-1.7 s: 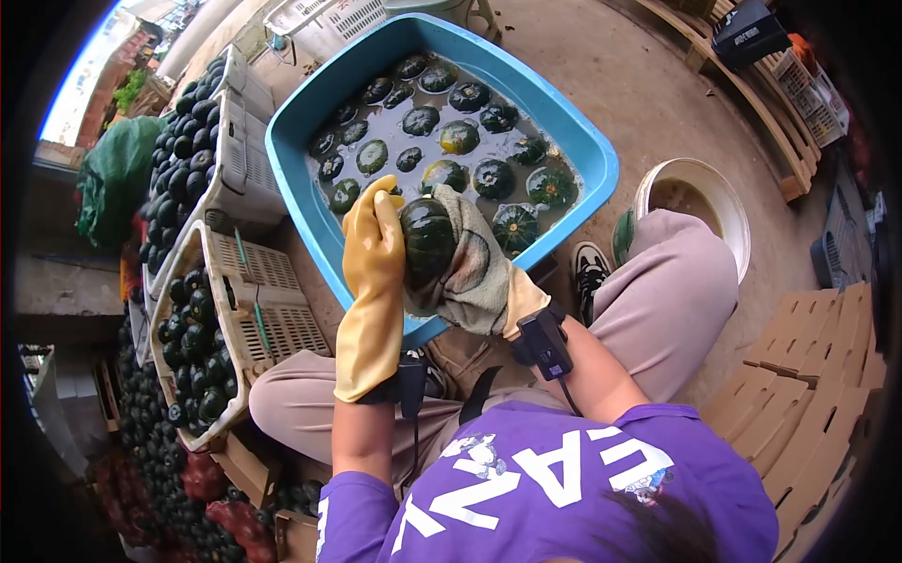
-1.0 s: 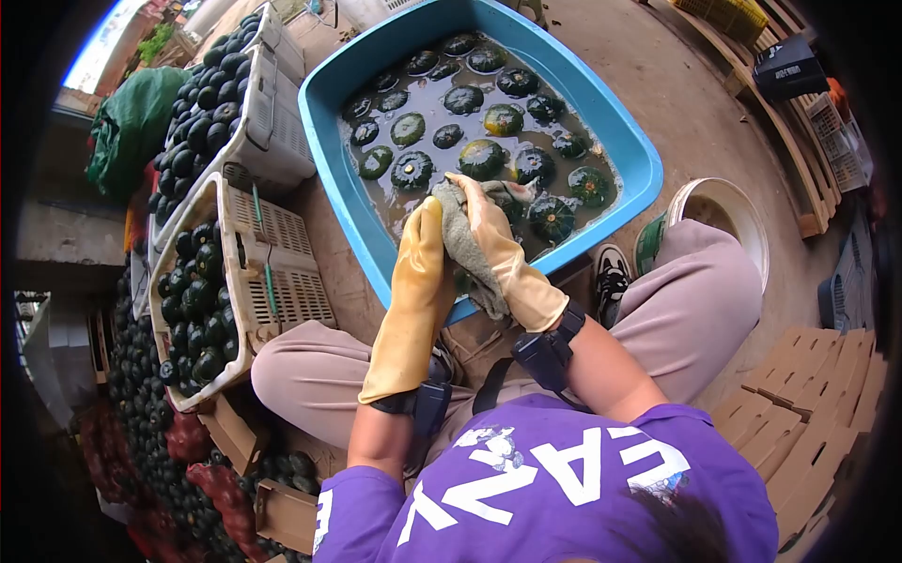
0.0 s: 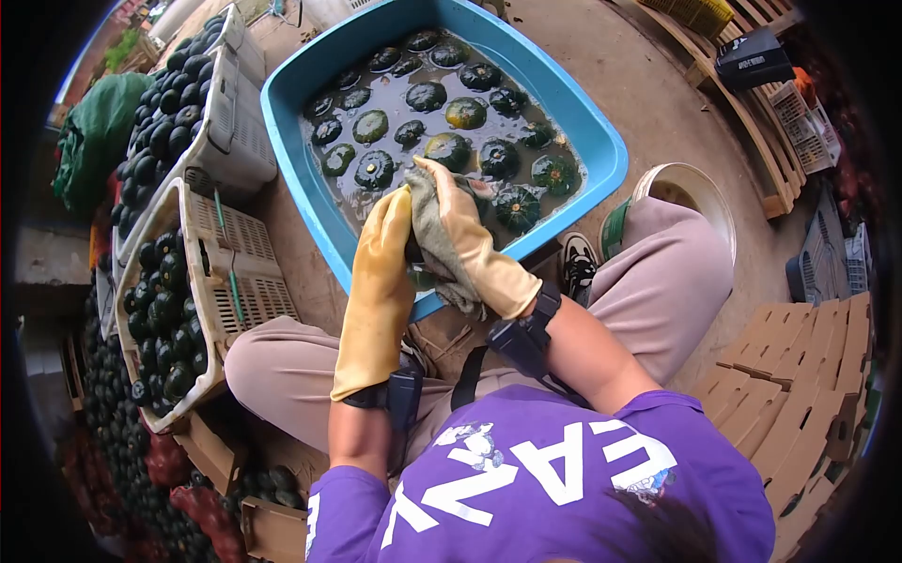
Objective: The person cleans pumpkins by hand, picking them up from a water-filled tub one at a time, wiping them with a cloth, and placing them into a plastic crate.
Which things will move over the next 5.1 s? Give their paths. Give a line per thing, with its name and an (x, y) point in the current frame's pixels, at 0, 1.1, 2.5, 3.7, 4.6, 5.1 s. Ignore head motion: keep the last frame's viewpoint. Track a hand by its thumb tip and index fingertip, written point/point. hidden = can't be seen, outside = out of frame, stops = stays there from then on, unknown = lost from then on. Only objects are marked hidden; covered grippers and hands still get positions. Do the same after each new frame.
grey-green cloth: (438, 239) (469, 209) (487, 207) (493, 197) (481, 206) (463, 204)
dark green pumpkin: (414, 246) (135, 316) hidden hidden hidden hidden
dark green pumpkin: hidden hidden (437, 155) (455, 188) hidden hidden
dark green pumpkin: hidden hidden hidden hidden (415, 190) (416, 170)
left hand: (425, 231)/(414, 190) (144, 348)/(149, 320) (483, 179)/(413, 107) (485, 196)/(429, 154) (254, 176)/(245, 162) (425, 201)/(424, 153)
right hand: (411, 189)/(422, 158) (497, 170)/(472, 165) (471, 146)/(443, 146) (499, 149)/(450, 163) (481, 156)/(471, 160) (435, 205)/(442, 163)

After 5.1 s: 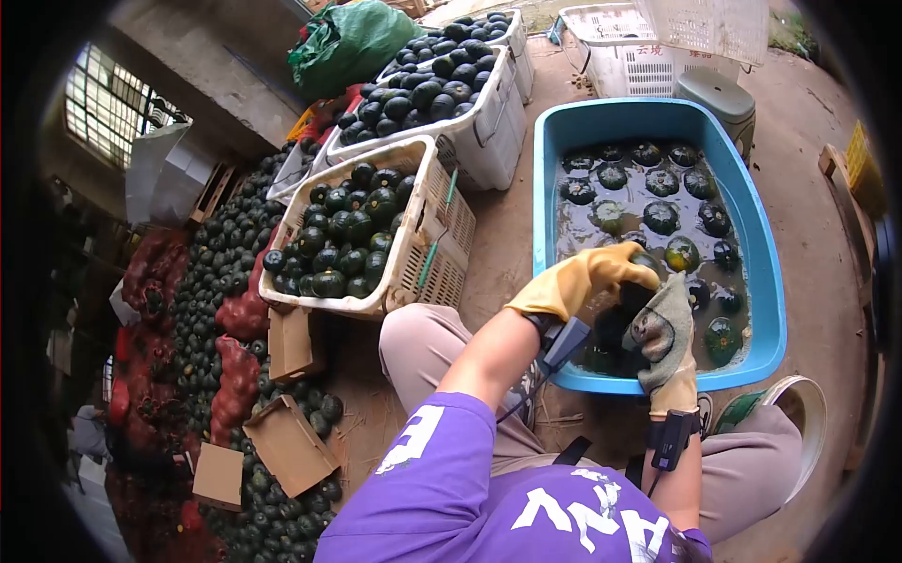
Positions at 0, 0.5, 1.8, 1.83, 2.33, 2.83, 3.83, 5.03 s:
grey-green cloth: (662, 329) (686, 352) (664, 338) (670, 344) (695, 327) (683, 304) (661, 328) (682, 308)
dark green pumpkin: (641, 277) (680, 322) (647, 329) (653, 334) (686, 335) (662, 318) hidden hidden
left hand: (631, 303)/(651, 265) (676, 351)/(697, 265) (667, 283)/(665, 281) (673, 284)/(674, 286) (695, 352)/(678, 294) (667, 338)/(666, 289) (613, 308)/(613, 286) (637, 330)/(666, 317)
right hand: (645, 318)/(665, 289) (643, 331)/(681, 286) (674, 298)/(652, 300) (683, 297)/(656, 297) (707, 306)/(684, 302) (673, 292)/(662, 291) (683, 295)/(673, 281) (671, 290)/(670, 280)

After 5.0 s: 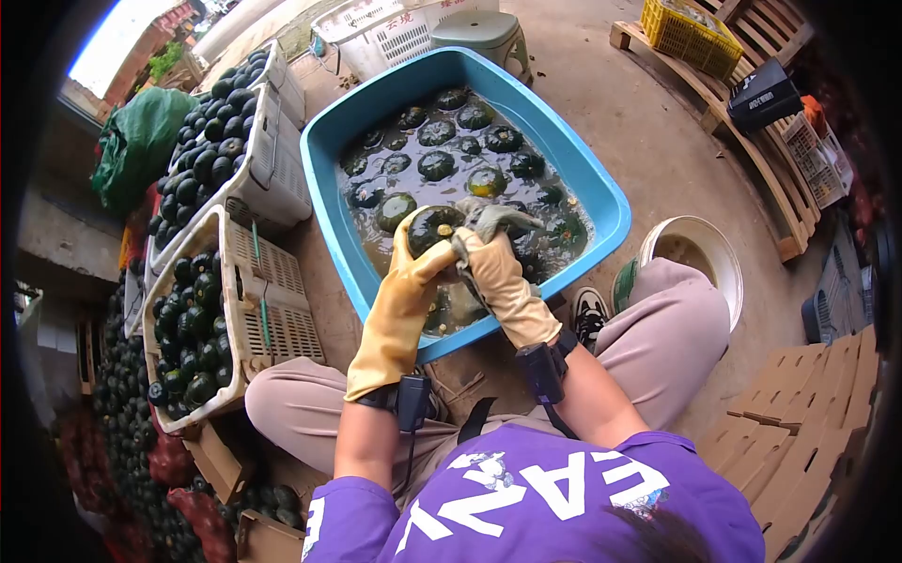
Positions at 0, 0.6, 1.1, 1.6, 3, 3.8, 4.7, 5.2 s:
grey-green cloth: (488, 232) (472, 220) (496, 276) (484, 231) (461, 239) (464, 241) (468, 230) (467, 277)
dark green pumpkin: (437, 232) (439, 261) (462, 260) (442, 266) hidden hidden hidden hidden
dark green pumpkin: hidden hidden hidden (384, 230) (425, 246) (422, 253) (440, 270) (444, 262)
left hand: (450, 277)/(466, 249) (463, 288)/(448, 240) (437, 199)/(460, 218) (438, 266)/(444, 248) (438, 249)/(422, 216) (441, 262)/(425, 237) (414, 229)/(424, 234) (414, 198)/(438, 212)
right hand: (465, 223)/(463, 214) (443, 230)/(446, 237) (464, 210)/(439, 221) (472, 214)/(464, 233) (457, 223)/(452, 228) (446, 240)/(440, 231) (443, 235)/(440, 248) (451, 228)/(425, 235)

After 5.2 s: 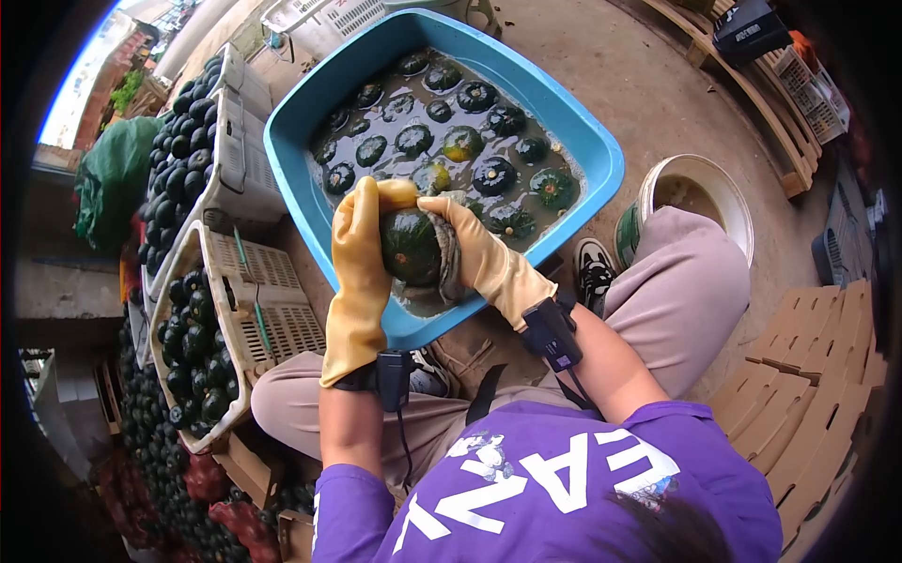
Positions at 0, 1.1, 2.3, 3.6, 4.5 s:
grey-green cloth: (447, 253) (430, 211) (469, 223) (440, 209) (435, 220)
dark green pumpkin: (410, 246) (382, 243) hidden hidden hidden
dark green pumpkin: (409, 290) (409, 290) (409, 290) (409, 247) (416, 262)
left hand: (371, 179)/(402, 188) (395, 240)/(393, 215) (188, 293)/(189, 282) (417, 253)/(423, 225) (380, 201)/(396, 199)
right hand: (420, 203)/(393, 214) (403, 220)/(399, 211) (484, 156)/(469, 185) (423, 217)/(420, 219) (409, 211)/(396, 221)

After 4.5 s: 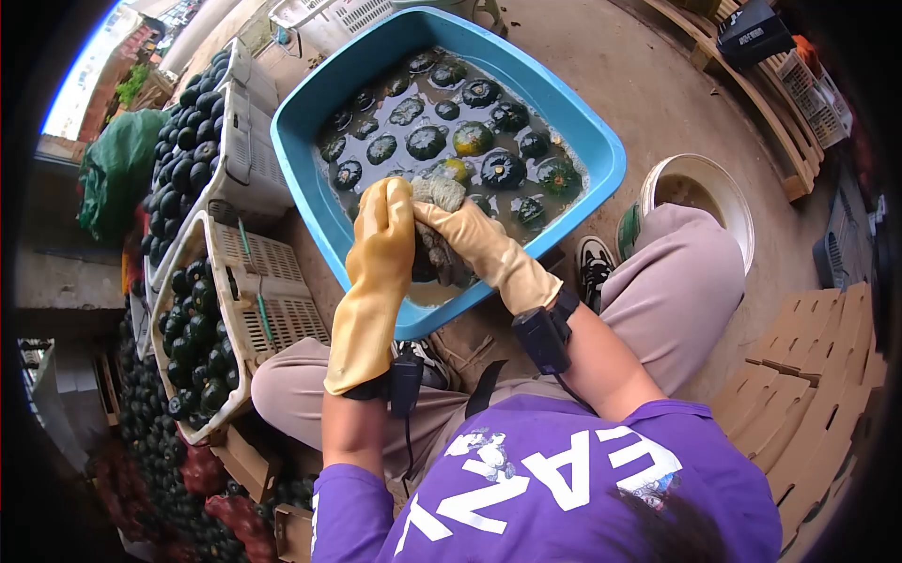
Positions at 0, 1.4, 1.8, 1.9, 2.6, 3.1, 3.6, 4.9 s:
grey-green cloth: (440, 208) (463, 235) (490, 219) (494, 210) (456, 217) (447, 174) (430, 200) (430, 213)
dark green pumpkin: (420, 251) (216, 304) hidden hidden hidden hidden hidden hidden
mottled green pumpkin: (379, 242) (379, 242) (379, 242) (395, 236) (430, 196) (424, 214) (432, 254) (403, 255)
left hand: (386, 189)/(401, 188) (194, 317)/(207, 294) (294, 227)/(295, 200) (403, 244)/(394, 205) (450, 202)/(430, 167) (459, 222)/(388, 176) (412, 231)/(420, 219) (424, 276)/(405, 225)
right hand: (414, 198)/(401, 209) (447, 196)/(450, 200) (482, 159)/(504, 168) (484, 159)/(504, 173) (455, 176)/(433, 175) (449, 177)/(427, 186) (429, 197)/(428, 205) (404, 237)/(406, 218)

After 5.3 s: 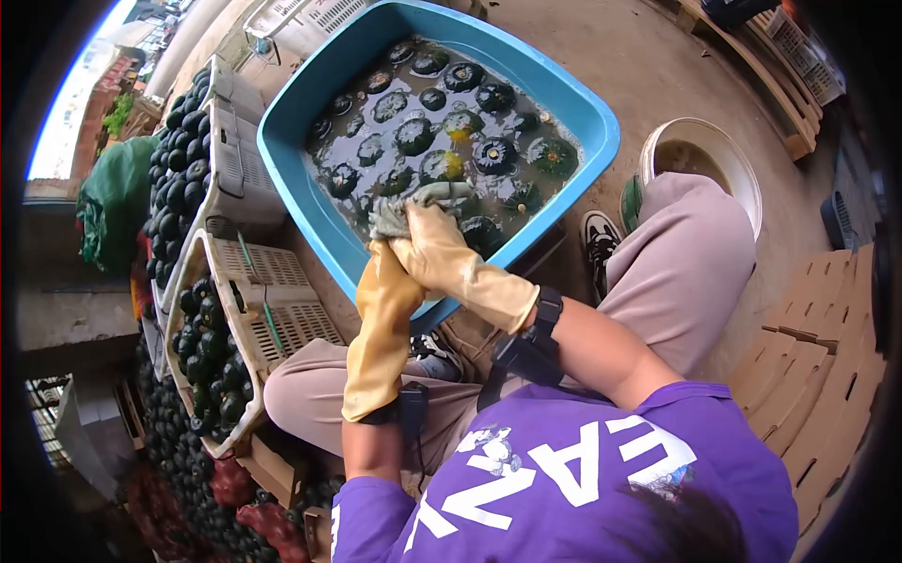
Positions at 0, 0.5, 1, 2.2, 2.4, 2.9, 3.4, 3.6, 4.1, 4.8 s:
grey-green cloth: (409, 208) (415, 212) (390, 219) (517, 215) (534, 190) (565, 125) (563, 112) (553, 101) (442, 167) (441, 155)
dark green pumpkin: hidden hidden hidden hidden hidden hidden (442, 274) (432, 275) (423, 207) (413, 187)
left hand: (432, 265)/(389, 227) (364, 220)/(383, 202) (381, 232)/(403, 215) (250, 187)/(255, 174) (378, 141)/(378, 118) (492, 184)/(492, 175) (451, 268)/(448, 263) (452, 265)/(453, 262) (410, 179)/(421, 171) (425, 181)/(402, 168)
right hand: (397, 229)/(399, 211) (384, 240)/(387, 196) (388, 238)/(389, 206) (525, 193)/(521, 181) (542, 146)/(532, 137) (556, 99)/(566, 97) (565, 83)/(565, 74) (523, 60)/(535, 67) (437, 190)/(429, 191) (419, 158)/(418, 165)

